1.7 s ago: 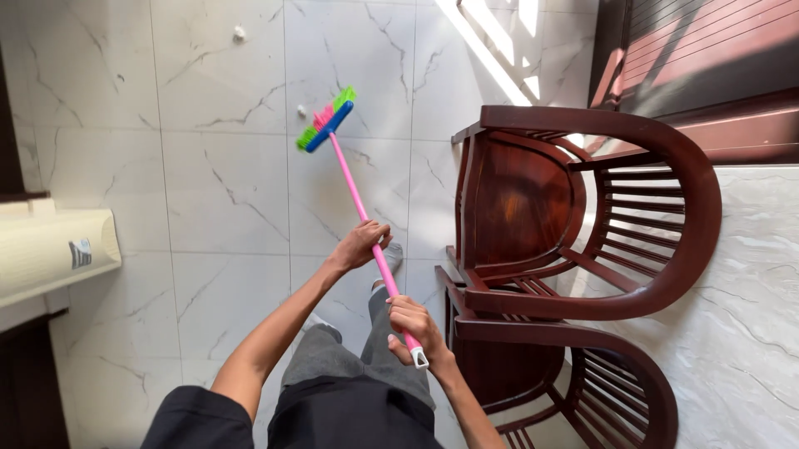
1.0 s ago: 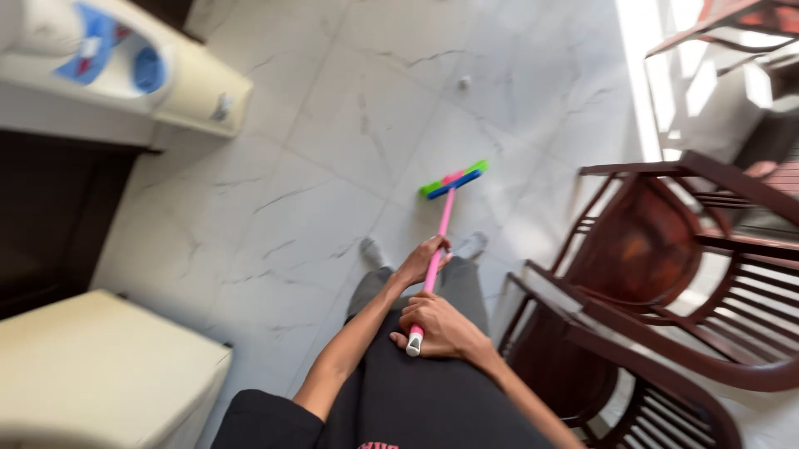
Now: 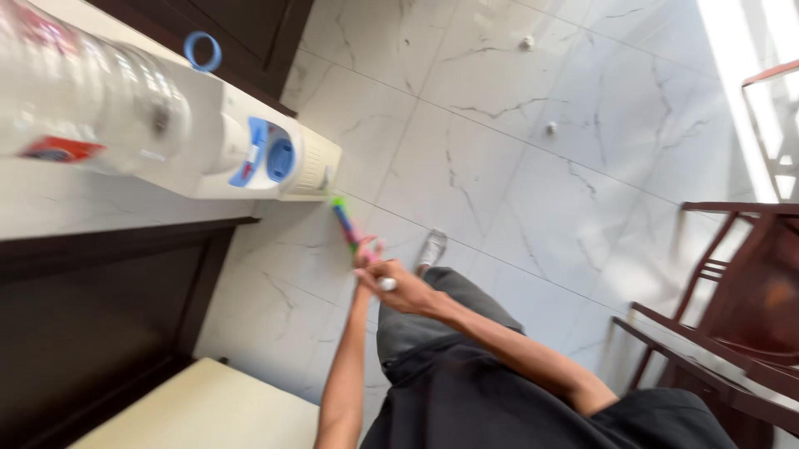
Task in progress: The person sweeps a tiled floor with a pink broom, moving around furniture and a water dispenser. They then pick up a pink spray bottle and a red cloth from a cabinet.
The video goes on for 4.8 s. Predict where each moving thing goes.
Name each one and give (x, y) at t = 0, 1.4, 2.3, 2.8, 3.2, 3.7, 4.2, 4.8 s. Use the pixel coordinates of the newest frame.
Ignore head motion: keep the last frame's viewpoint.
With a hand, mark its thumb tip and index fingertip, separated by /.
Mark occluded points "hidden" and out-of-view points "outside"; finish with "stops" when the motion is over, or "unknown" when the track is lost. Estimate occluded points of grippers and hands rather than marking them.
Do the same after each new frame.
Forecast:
pink broom with green and blue head: (362, 248) (342, 28) (335, 23) (361, 39) (420, 112) (452, 193) (272, 334) (224, 323)
left hand: (380, 240)/(373, 236) (388, 76)/(383, 75) (372, 73)/(373, 78) (413, 104)/(408, 99) (449, 148)/(452, 150) (479, 223)/(481, 220) (305, 338)/(304, 340) (279, 311)/(277, 303)
right hand: (359, 277)/(368, 287) (349, 15)/(349, 41) outside/(307, 20) (362, 10)/(370, 39) (406, 128)/(424, 134) (457, 262)/(480, 263) (225, 446)/(247, 441) (194, 392)/(201, 393)

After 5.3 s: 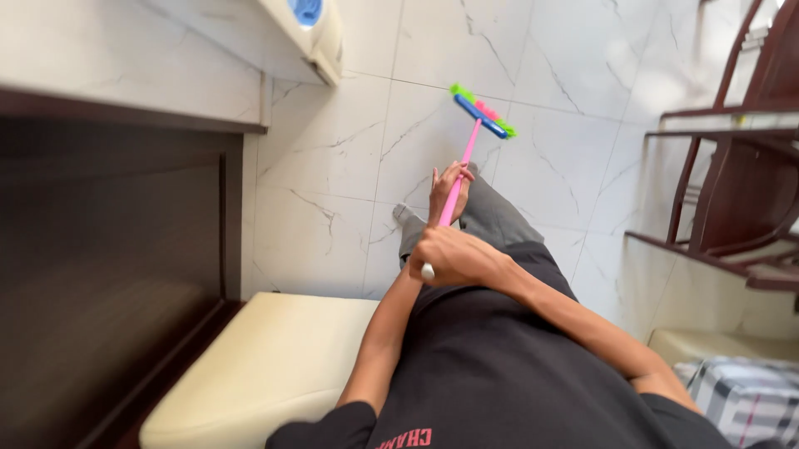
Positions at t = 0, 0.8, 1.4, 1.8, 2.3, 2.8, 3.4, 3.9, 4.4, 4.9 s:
pink broom with green and blue head: (466, 160) (516, 48) outside outside outside outside outside outside outside outside
left hand: (465, 175)/(466, 176) (488, 93)/(489, 101) outside outside outside outside outside outside outside outside
right hand: (425, 269)/(424, 269) (501, 138)/(505, 132) outside outside outside outside outside outside outside outside

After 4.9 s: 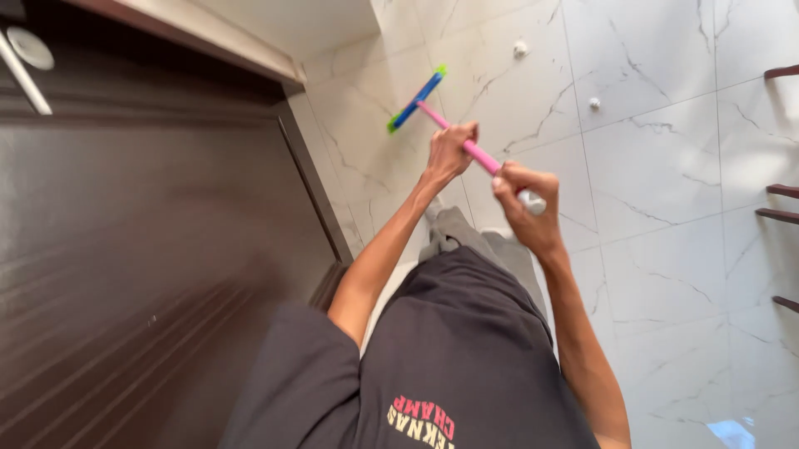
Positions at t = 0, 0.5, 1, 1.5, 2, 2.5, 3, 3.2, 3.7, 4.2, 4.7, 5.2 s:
pink broom with green and blue head: (444, 126) (423, 139) (603, 238) (635, 266) (721, 180) outside outside outside outside outside outside outside
left hand: (470, 146)/(470, 140) (420, 162)/(430, 161) (559, 256)/(570, 243) (583, 263)/(582, 260) (647, 177)/(635, 182) outside (732, 230)/(711, 223) (740, 185)/(722, 176) outside (775, 195)/(786, 190) outside outside
right hand: (496, 179)/(505, 196) (435, 225)/(442, 212) (564, 334)/(568, 333) (646, 324)/(636, 327) (772, 292)/(771, 300) outside outside outside outside outside outside outside

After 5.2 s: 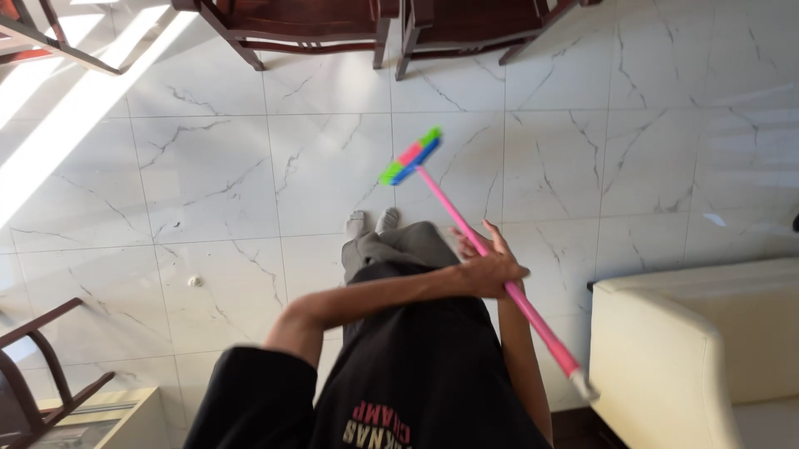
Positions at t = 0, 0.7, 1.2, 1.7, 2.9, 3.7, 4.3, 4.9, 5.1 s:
pink broom with green and blue head: (464, 228) (505, 146) (495, 147) (463, 227) (519, 127) (378, 190) (458, 203) (256, 236) (250, 246)
left hand: (512, 295)/(515, 285) (553, 233)/(546, 232) (524, 199)/(513, 191) (498, 358)/(496, 347) (704, 192)/(687, 194) (465, 227)/(459, 233) (518, 278)/(514, 278) (323, 297)/(317, 294) (328, 317)/(328, 307)
right hand: (485, 231)/(457, 237) (485, 167)/(491, 146) (482, 126)/(483, 107) (458, 264)/(462, 238) (502, 155)/(494, 153) (377, 195)/(386, 198) (452, 198)/(459, 202) (271, 239)/(278, 237) (255, 250)/(260, 251)

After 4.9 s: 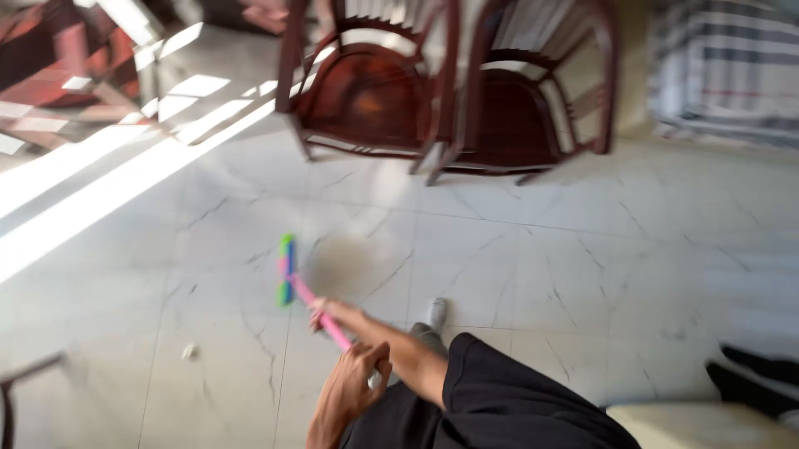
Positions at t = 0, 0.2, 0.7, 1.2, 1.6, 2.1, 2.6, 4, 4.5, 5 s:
pink broom with green and blue head: (312, 303) (298, 313) (344, 243) (373, 192) (367, 187) (335, 261) (354, 212) (314, 236) (328, 189) (297, 240)
left hand: (386, 370)/(381, 365) (375, 393)/(376, 382) (371, 358)/(381, 345) (373, 296)/(381, 287) (375, 290)/(371, 277) (371, 421)/(363, 409) (362, 307)/(352, 309) (389, 273)/(378, 274) (323, 249)/(320, 263) (342, 295)/(334, 296)
right hand: (311, 308)/(318, 308) (291, 318)/(296, 319) (349, 268)/(357, 250) (372, 217)/(378, 200) (369, 204)/(376, 188) (338, 289)/(345, 266) (367, 240)/(377, 223) (332, 259)/(332, 259) (347, 214)/(352, 203) (326, 259)/(327, 260)

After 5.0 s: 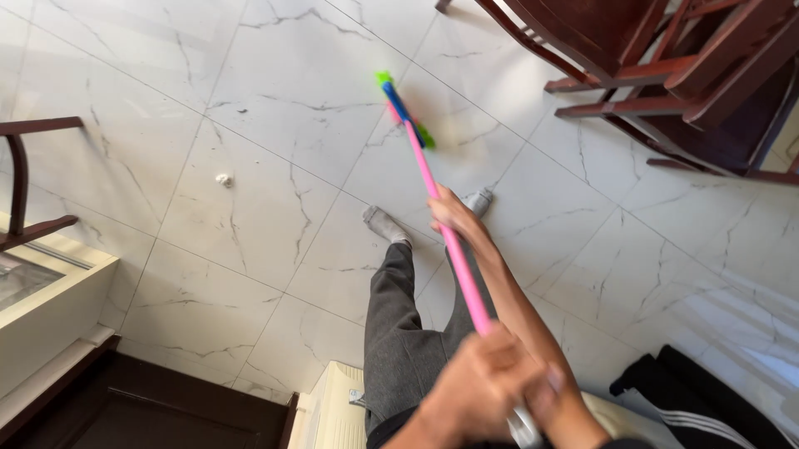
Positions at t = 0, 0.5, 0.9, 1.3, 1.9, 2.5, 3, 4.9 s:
pink broom with green and blue head: (432, 187) (408, 231) (321, 215) (444, 209) (312, 142) outside outside (579, 146)
left hand: (532, 375)/(524, 377) (529, 425)/(509, 412) (497, 402)/(485, 374) outside (429, 286)/(420, 284) outside outside unknown
right hand: (431, 201)/(428, 196) (412, 239)/(416, 238) (328, 224)/(332, 225) (460, 212)/(463, 216) (336, 152)/(344, 156) outside outside (569, 165)/(577, 168)

